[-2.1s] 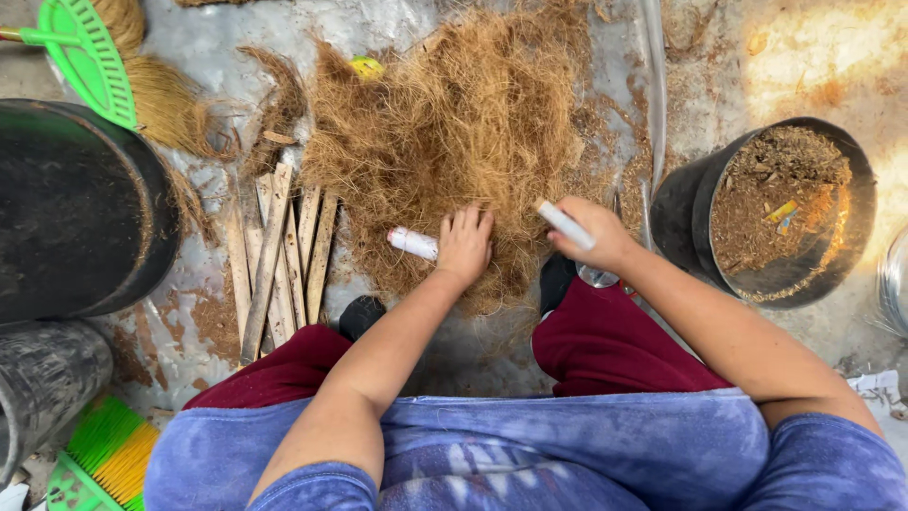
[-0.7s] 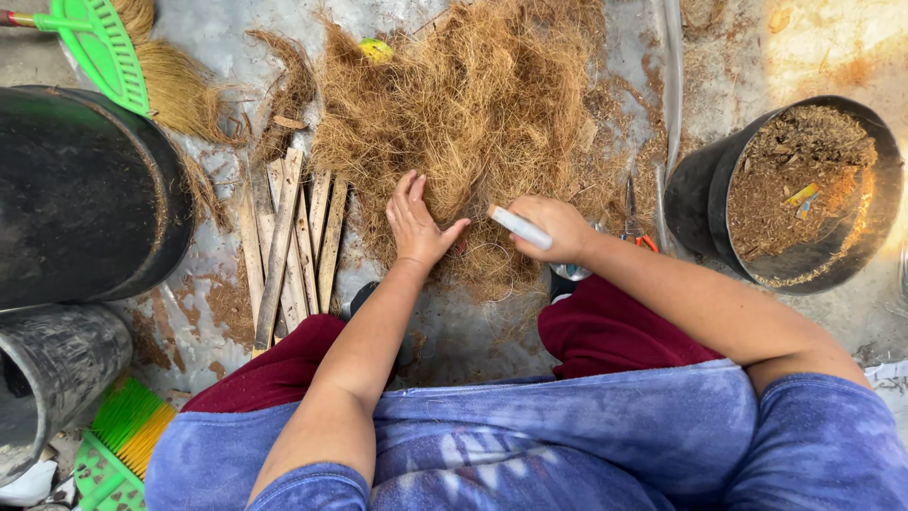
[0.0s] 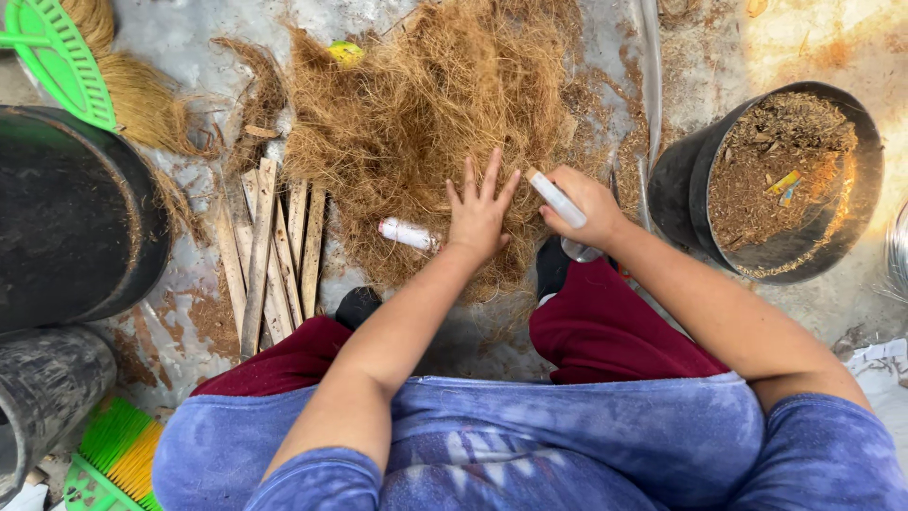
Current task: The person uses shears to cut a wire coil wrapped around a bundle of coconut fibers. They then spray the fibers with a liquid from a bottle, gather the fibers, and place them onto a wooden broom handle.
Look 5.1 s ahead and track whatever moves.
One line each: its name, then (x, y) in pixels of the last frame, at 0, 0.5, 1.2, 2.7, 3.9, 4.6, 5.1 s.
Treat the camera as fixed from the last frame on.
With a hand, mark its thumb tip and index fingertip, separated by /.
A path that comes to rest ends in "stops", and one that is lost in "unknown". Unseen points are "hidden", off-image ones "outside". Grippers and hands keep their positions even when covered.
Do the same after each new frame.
clear spray bottle with white nozzle: (569, 220) (576, 238) (542, 207) (524, 232) (536, 214) (546, 195) (571, 227)
pile of brown coconut fibers: (440, 131) (440, 122) (433, 120) (421, 125) (433, 128) stops
left hand: (511, 239)/(521, 164) (473, 166)/(471, 148) (379, 165)/(375, 146) (373, 117)/(371, 120) (487, 194)/(476, 129) (430, 164)/(421, 138) (401, 163)/(355, 124)
right hand: (534, 208)/(534, 180) (538, 229)/(536, 210) (510, 196)/(513, 172) (495, 242)/(483, 217) (502, 209)/(498, 183) (509, 181)/(514, 162) (537, 217)/(536, 196)

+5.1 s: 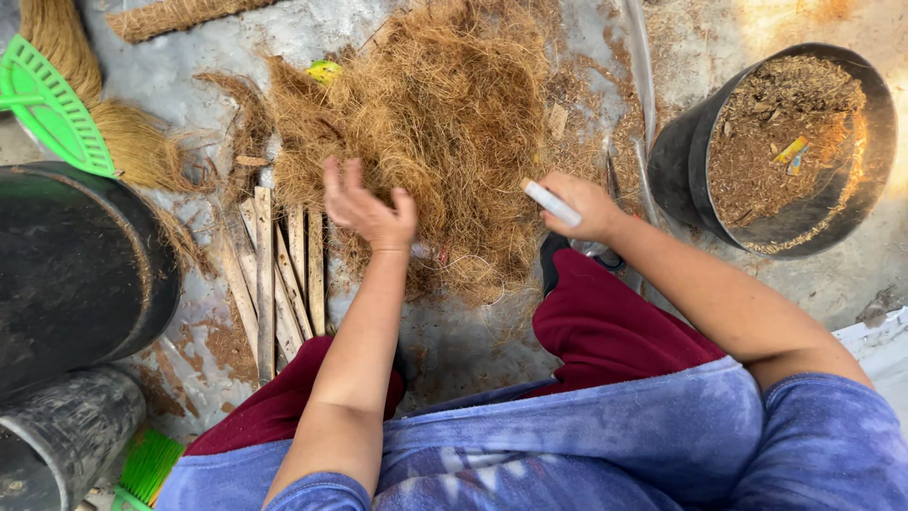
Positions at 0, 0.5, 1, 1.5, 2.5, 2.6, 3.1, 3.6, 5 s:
clear spray bottle with white nozzle: (570, 221) (586, 207) (593, 210) (534, 235) (654, 80) (652, 87) (636, 111) stops
pile of brown coconut fibers: (423, 135) (417, 138) (423, 130) (416, 130) (425, 136) (425, 134) (430, 130) (429, 135) (448, 131)
left hand: (392, 176)/(341, 143) (500, 185)/(509, 115) (445, 188)/(436, 158) (423, 218)/(383, 187) (421, 187)/(355, 179) (424, 183)/(362, 178) (433, 180)/(406, 153) (332, 160)/(299, 133) (340, 164)/(345, 166)
right hand: (536, 213)/(533, 192) (535, 214)/(530, 186) (526, 211)/(523, 188) (480, 219)/(474, 198) (641, 40)/outside (641, 48)/outside (464, 198)/(482, 111) (547, 158)/(541, 122) (575, 75)/outside

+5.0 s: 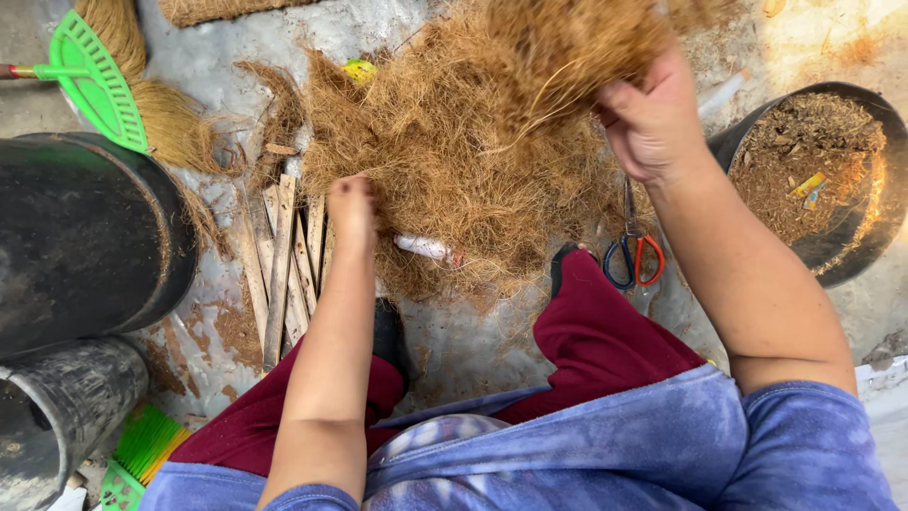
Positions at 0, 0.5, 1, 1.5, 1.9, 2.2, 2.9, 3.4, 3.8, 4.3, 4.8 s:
pile of brown coconut fibers: (475, 135) (456, 145) (450, 151) (452, 146) (465, 146) (459, 151) (470, 158) (466, 157) (463, 154) (447, 143) (453, 158)
left hand: (363, 161)/(368, 163) (443, 159)/(436, 138) (351, 148)/(321, 160) (484, 189)/(429, 163) (438, 163)/(415, 141) (483, 191)/(479, 171) (441, 179)/(428, 163) (466, 181)/(449, 169) (407, 153)/(384, 142) (328, 150)/(328, 156) (422, 221)/(421, 235)
right hand: (605, 89)/(611, 6) (487, 176)/(472, 148) (507, 159)/(513, 155) (509, 183)/(482, 157) (569, 97)/(561, 86) (487, 212)/(486, 140) (540, 117)/(557, 90) (498, 195)/(507, 148) (522, 170)/(535, 156) (518, 151)/(548, 87) (531, 175)/(529, 161)

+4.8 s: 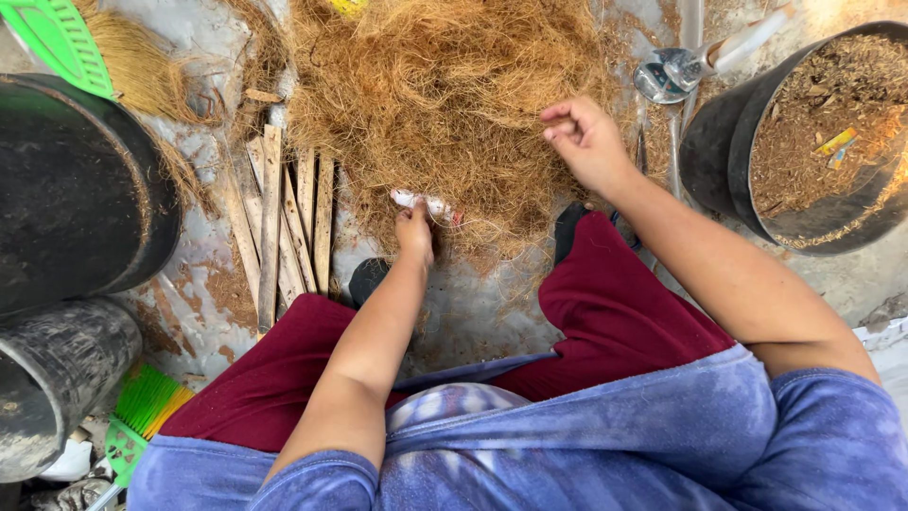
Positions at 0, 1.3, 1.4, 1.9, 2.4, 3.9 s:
white thread spool with red core: (424, 206) (544, 224) (559, 191) (608, 159) (688, 129) hidden
left hand: (420, 179)/(419, 193) (483, 200)/(483, 185) (457, 194)/(454, 192) (518, 178)/(493, 128) (386, 163)/(380, 166) (382, 197)/(369, 171)
right hand: (538, 129)/(536, 114) (532, 195)/(532, 149) (555, 164)/(579, 118) (613, 143)/(650, 114) (684, 119)/(740, 93) (579, 190)/(542, 163)

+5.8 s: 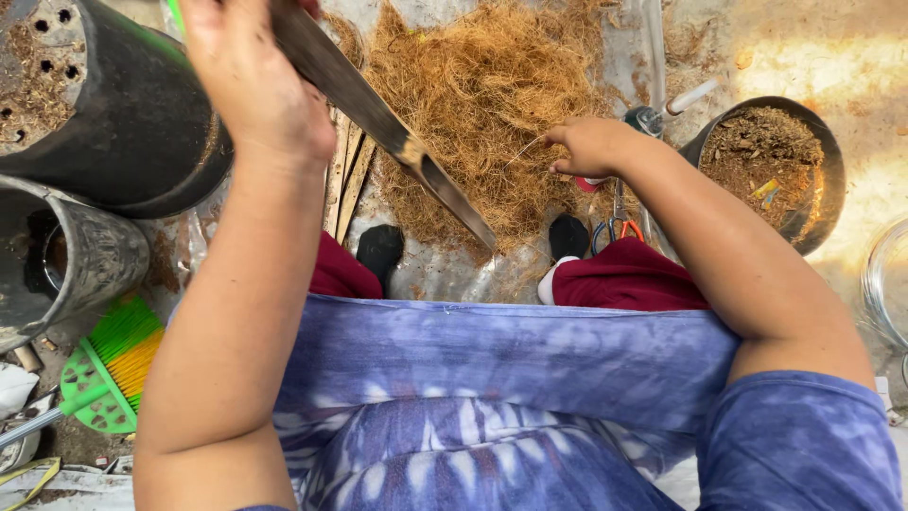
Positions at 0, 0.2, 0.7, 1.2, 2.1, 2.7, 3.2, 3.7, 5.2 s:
long pointed bamboo stick: (362, 106) (360, 111) (390, 114) (388, 129) (406, 149) (428, 152) (425, 152) (419, 152) (445, 149)
handful of coconut fibers: hidden hidden hidden hidden (456, 116) (490, 110) (558, 64) hidden (508, 52)
left hand: outside (326, 58)/(325, 42) (425, 142)/(431, 135) (390, 134)/(409, 131) (428, 140)/(401, 78) (462, 153)/(441, 132) (453, 156)/(444, 164) (432, 138)/(394, 96) (460, 113)/(455, 119)
right hand: (549, 173)/(542, 142) (539, 165)/(532, 138) (517, 78)/(527, 22) (517, 75)/(516, 60) (468, 122)/(454, 102) (517, 85)/(499, 71) (616, 10)/outside unknown

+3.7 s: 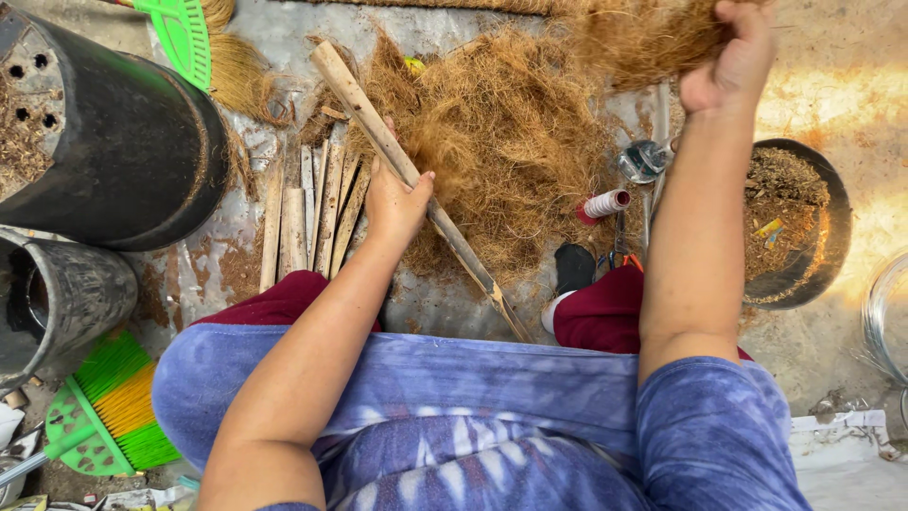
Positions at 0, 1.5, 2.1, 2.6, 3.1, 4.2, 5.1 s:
long pointed bamboo stick: (416, 187) (443, 189) (462, 192) (496, 186) (509, 178) (529, 171) (534, 170)
handful of coconut fibers: hidden (509, 94) (549, 49) (505, 29) (531, 39) (570, 31) (538, 74)
left hand: (430, 174)/(390, 131) (458, 153)/(453, 157) (476, 162)/(472, 145) (502, 169)/(521, 185) (522, 166)/(530, 188) (539, 162)/(552, 189) (544, 168)/(549, 201)

